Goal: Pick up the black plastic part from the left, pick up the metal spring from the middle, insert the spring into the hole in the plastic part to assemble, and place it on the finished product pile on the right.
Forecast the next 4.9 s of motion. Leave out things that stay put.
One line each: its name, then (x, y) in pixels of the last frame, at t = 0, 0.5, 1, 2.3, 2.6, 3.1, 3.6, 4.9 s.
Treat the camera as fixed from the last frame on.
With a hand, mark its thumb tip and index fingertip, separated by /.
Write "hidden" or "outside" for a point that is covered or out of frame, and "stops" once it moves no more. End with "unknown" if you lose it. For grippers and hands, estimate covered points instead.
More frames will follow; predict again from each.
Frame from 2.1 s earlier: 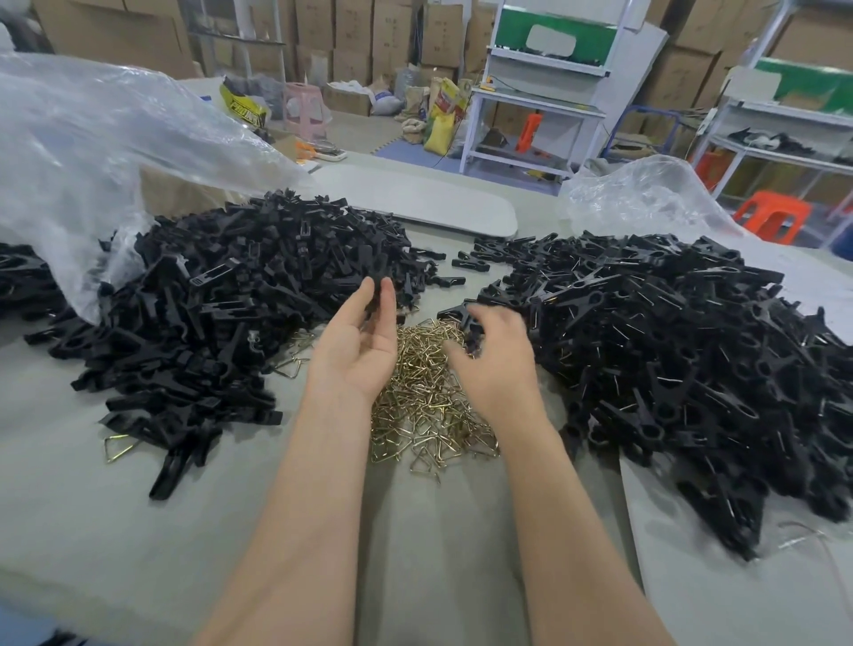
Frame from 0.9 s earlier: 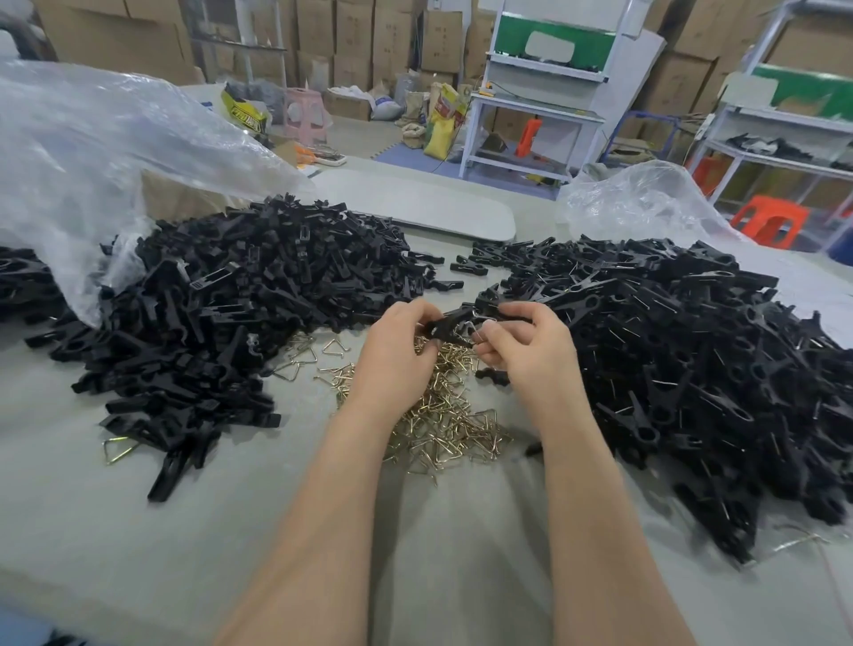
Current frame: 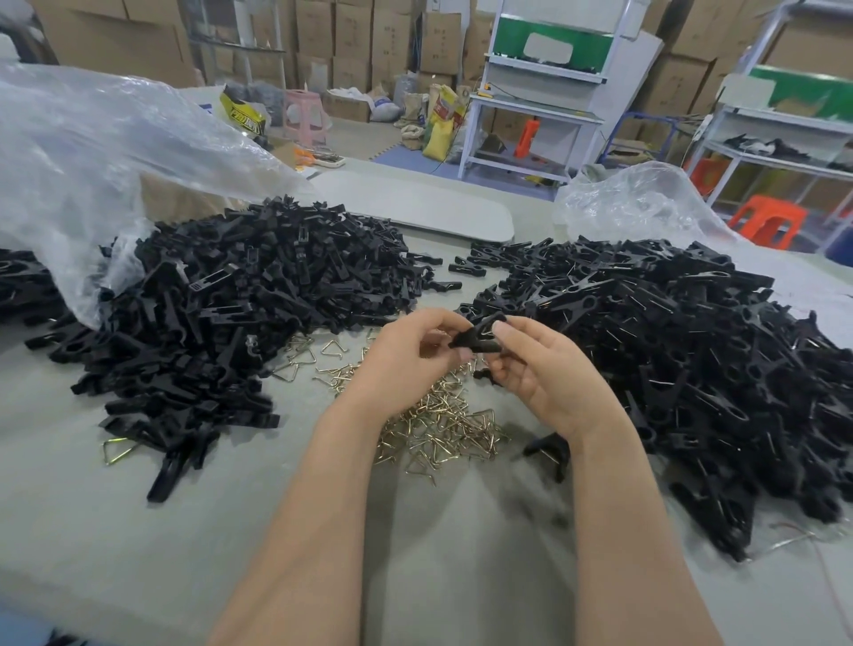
black plastic clip: (478, 337) (494, 337) (492, 343) (490, 340) (494, 340) (508, 340) (471, 332) hidden
brass wire spring: (488, 336) hidden hidden (500, 333) (502, 334) (514, 331) (476, 327) hidden
left hand: (468, 353)/(478, 333) (490, 354)/(492, 337) (492, 358)/(495, 327) (489, 357)/(498, 333) (494, 355)/(496, 338) (506, 354)/(511, 332) (476, 342)/(475, 330) (379, 289)/(371, 275)
right hand: (486, 330)/(484, 328) (493, 309)/(448, 346) (484, 317)/(452, 343) (495, 313)/(453, 347) (496, 315)/(463, 348) (516, 316)/(468, 345) (509, 295)/(462, 347) (408, 277)/(398, 270)

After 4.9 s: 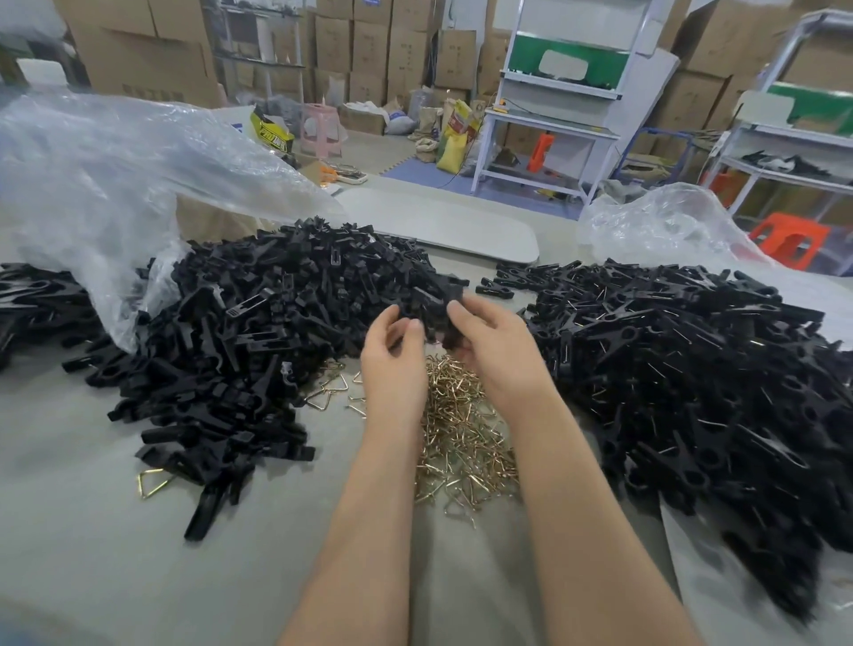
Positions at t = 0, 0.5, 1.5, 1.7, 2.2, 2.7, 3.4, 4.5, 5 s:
black plastic clip: (404, 320) (470, 340) (490, 352) (490, 346) (489, 338) (488, 336) (486, 339) (421, 320) (439, 333)
brass wire spring: hidden hidden hidden hidden hidden hidden hidden (476, 364) (489, 353)
left hand: (416, 319)/(406, 303) (472, 341)/(470, 322) (476, 351)/(489, 348) (470, 353)/(494, 333) (485, 342)/(495, 333) (479, 338)/(484, 326) (483, 343)/(481, 340) (425, 320)/(429, 314) (442, 322)/(443, 327)
right hand: (445, 307)/(434, 299) (485, 351)/(475, 348) (501, 347)/(504, 338) (512, 344)/(517, 334) (501, 345)/(483, 323) (493, 350)/(497, 326) (497, 352)/(496, 337) (480, 360)/(472, 360) (489, 356)/(487, 351)

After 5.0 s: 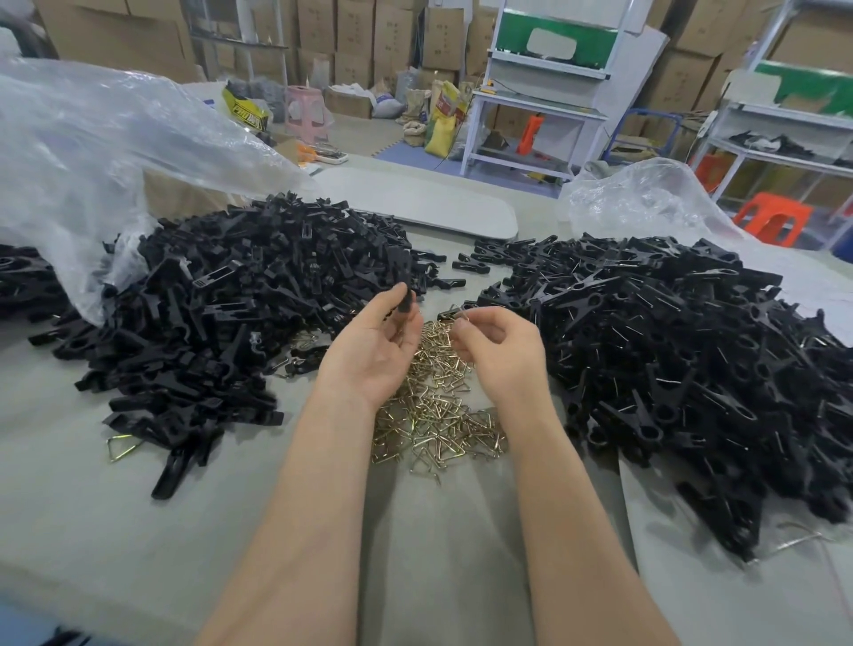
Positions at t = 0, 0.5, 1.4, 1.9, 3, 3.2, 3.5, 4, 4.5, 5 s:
black plastic clip: (405, 300) (453, 313) (498, 332) (491, 332) hidden hidden hidden hidden hidden hidden
brass wire spring: (456, 318) (486, 303) (502, 323) hidden hidden hidden hidden hidden hidden hidden
black plastic clip: hidden hidden hidden hidden (275, 279) (356, 280) (429, 309) (413, 299) (437, 313) (448, 322)
left hand: (408, 289)/(410, 293) (450, 326)/(448, 309) (496, 346)/(492, 329) (498, 347)/(506, 313) (282, 277)/(269, 257) (347, 275)/(343, 260) (443, 306)/(443, 316) (427, 308)/(437, 301) (449, 316)/(452, 312) (436, 309)/(442, 303)
right hand: (456, 322)/(453, 317) (489, 300)/(485, 306) (498, 302)/(454, 341) (490, 303)/(459, 332) (330, 327)/(326, 312) (383, 286)/(392, 271) (440, 335)/(437, 303) (467, 315)/(477, 308) (454, 317)/(463, 280) (469, 311)/(474, 289)

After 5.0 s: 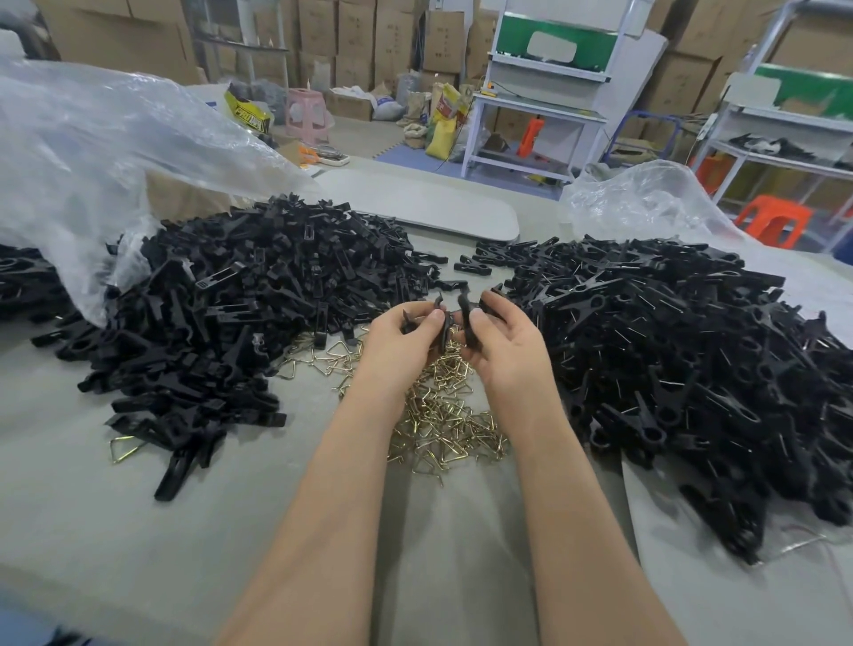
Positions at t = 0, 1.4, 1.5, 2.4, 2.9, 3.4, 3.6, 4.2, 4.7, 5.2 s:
black plastic clip: (450, 324) (443, 312) (401, 293) (422, 285) (453, 291) (470, 328) (474, 328) (486, 340) (509, 334) (500, 324)
brass wire spring: hidden hidden hidden (461, 337) (486, 316) (501, 312) (491, 321) (493, 332) (516, 326) (507, 317)
left hand: (439, 310)/(444, 304) (443, 299)/(442, 298) (407, 287)/(406, 289) (420, 294)/(424, 296) (445, 308)/(443, 295) (464, 340)/(464, 325) (460, 338)/(463, 322) (475, 351)/(476, 333) (507, 349)/(511, 332) (500, 341)/(508, 317)
right hand: (472, 312)/(477, 291) (462, 318)/(466, 312) (467, 332)/(473, 316) (461, 331)/(467, 334) (487, 316)/(490, 303) (497, 311)/(500, 310) (492, 315)/(494, 316) (490, 329)/(492, 335) (515, 301)/(452, 347) (520, 285)/(467, 337)

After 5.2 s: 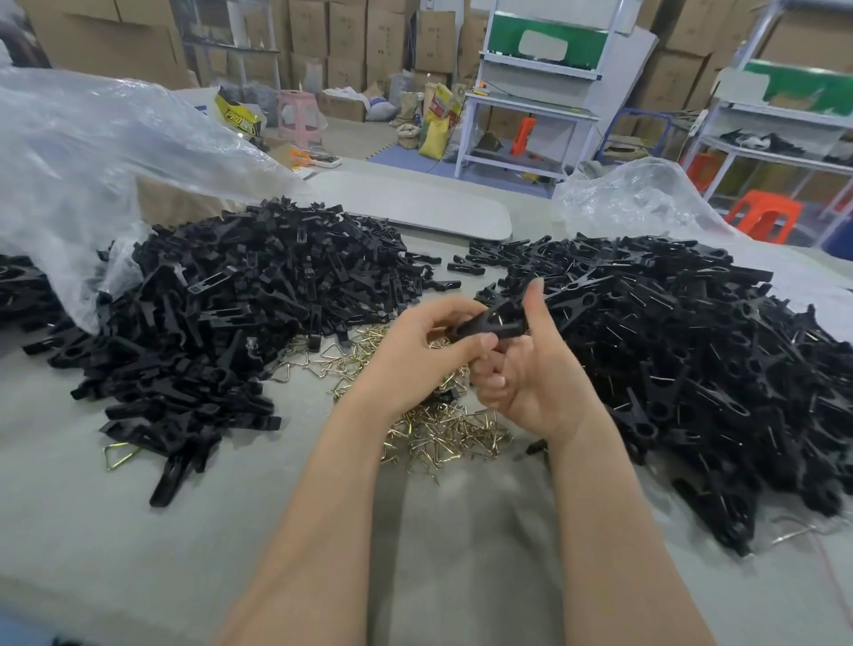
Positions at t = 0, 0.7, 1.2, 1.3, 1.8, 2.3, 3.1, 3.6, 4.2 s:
black plastic clip half: (441, 397) (435, 346) (433, 307) (435, 309) (445, 314) (441, 307) (409, 282) (403, 297) (435, 314)
black plastic clip half: hidden (484, 357) (459, 309) (446, 307) (455, 310) (448, 307) (414, 281) (408, 296) (441, 320)
brass wire spring: hidden hidden hidden hidden hidden hidden (447, 360) (453, 347) (466, 327)
left hand: (491, 340)/(499, 317) (444, 348)/(444, 344) (443, 311)/(435, 307) (438, 314)/(437, 307) (437, 322)/(446, 308) (439, 322)/(438, 304) (404, 292)/(404, 286) (403, 294)/(410, 303) (431, 327)/(428, 311)
right hand: (509, 285)/(458, 338) (492, 357)/(483, 350) (446, 303)/(462, 304) (439, 309)/(453, 311) (451, 314)/(457, 317) (450, 316)/(452, 309) (444, 356)/(453, 350) (450, 348)/(452, 345) (473, 330)/(463, 326)

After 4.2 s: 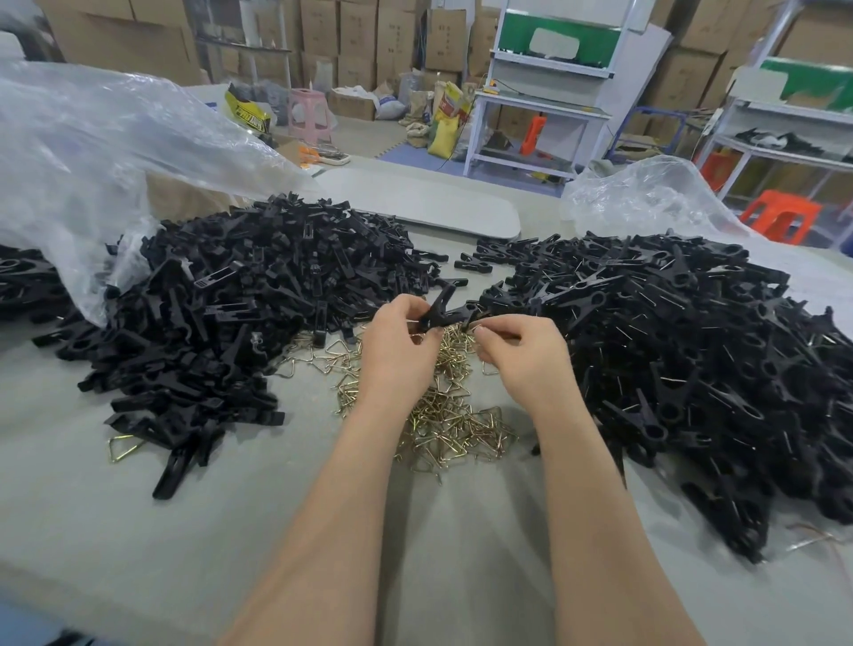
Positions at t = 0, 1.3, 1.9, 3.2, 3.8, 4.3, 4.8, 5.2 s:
black plastic clip half: (441, 310) (447, 322) (463, 332) (502, 330) (491, 320) hidden hidden hidden
black plastic clip half: (448, 317) (450, 329) (466, 337) (507, 336) (496, 325) hidden hidden hidden
brass wire spring: (473, 325) (485, 327) (477, 327) (509, 322) (499, 313) hidden hidden hidden
black plastic clip half: hidden hidden hidden hidden hidden (371, 278) (316, 281) (366, 283)
left hand: (437, 324)/(434, 308) (427, 329)/(431, 311) (448, 337)/(456, 313) (503, 346)/(503, 321) (494, 336)/(494, 316) (388, 273)/(374, 257) (327, 276)/(316, 249) (378, 280)/(367, 263)
right hand: (480, 327)/(469, 324) (498, 317)/(487, 314) (481, 320)/(482, 326) (505, 307)/(463, 337) (499, 295)/(460, 335) (581, 245)/(558, 265) (335, 324)/(336, 319) (411, 288)/(413, 285)

